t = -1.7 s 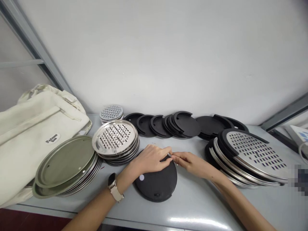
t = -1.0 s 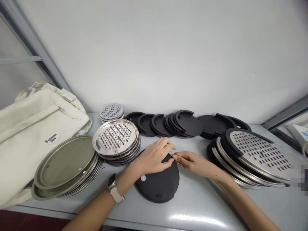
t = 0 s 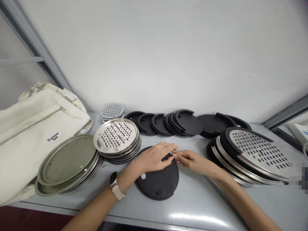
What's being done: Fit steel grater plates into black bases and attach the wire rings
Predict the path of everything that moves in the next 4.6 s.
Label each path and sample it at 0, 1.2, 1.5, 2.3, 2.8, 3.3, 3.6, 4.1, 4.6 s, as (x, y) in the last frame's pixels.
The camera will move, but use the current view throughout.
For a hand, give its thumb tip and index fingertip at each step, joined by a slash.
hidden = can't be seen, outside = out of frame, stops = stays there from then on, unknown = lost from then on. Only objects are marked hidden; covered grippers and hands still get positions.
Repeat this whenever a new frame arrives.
left hand: (172, 157)/(177, 154) (173, 158)/(177, 156) (173, 159)/(177, 157) (173, 158)/(176, 154) (169, 154)/(172, 150) (164, 151)/(172, 149) (161, 149)/(167, 151) (162, 150)/(168, 153) (165, 149)/(164, 151)
right hand: (173, 154)/(183, 164) (173, 155)/(183, 164) (173, 155)/(182, 164) (174, 156)/(182, 164) (175, 151)/(182, 162) (172, 151)/(179, 159) (171, 151)/(177, 158) (172, 151)/(179, 159) (171, 156)/(183, 162)

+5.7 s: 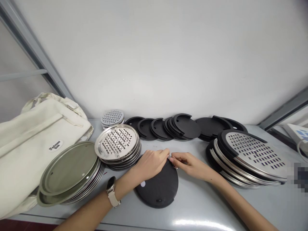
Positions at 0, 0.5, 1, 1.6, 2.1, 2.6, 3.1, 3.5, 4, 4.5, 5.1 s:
small metal wire ring clip: (170, 158) (172, 160) (173, 158) (174, 166) (175, 165) (175, 164) (177, 167) (182, 171) (180, 171) (177, 157) (178, 155)
left hand: (167, 156)/(165, 159) (165, 158)/(165, 161) (169, 163)/(162, 161) (170, 175)/(165, 171) (170, 170)/(164, 169) (170, 170)/(162, 169) (168, 166)/(163, 168) stops
right hand: (170, 159)/(180, 167) (170, 158)/(175, 162) (171, 155)/(175, 159) (170, 162)/(175, 168) (172, 160)/(178, 168) (171, 157)/(179, 167) (171, 159)/(178, 167) (178, 170)/(181, 163) (182, 171)/(184, 171) (179, 158)/(185, 159) (180, 154)/(181, 156)

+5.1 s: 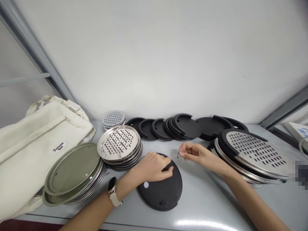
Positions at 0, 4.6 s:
small metal wire ring clip: (179, 155) (177, 162)
right hand: (181, 154)/(183, 156) (171, 157)/(174, 160)

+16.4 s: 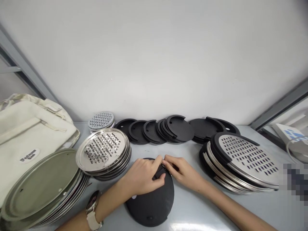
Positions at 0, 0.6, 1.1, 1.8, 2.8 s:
small metal wire ring clip: (164, 164) (164, 166) (165, 166) (168, 170) (170, 170)
left hand: (162, 175)/(159, 167) (162, 175)/(163, 167) (162, 175)/(162, 168) (162, 175)/(163, 170) (162, 176)/(163, 173)
right hand: (164, 163)/(173, 170) (166, 166)/(172, 174) (167, 167)/(175, 177) (167, 169)/(175, 178) (168, 169)/(177, 179)

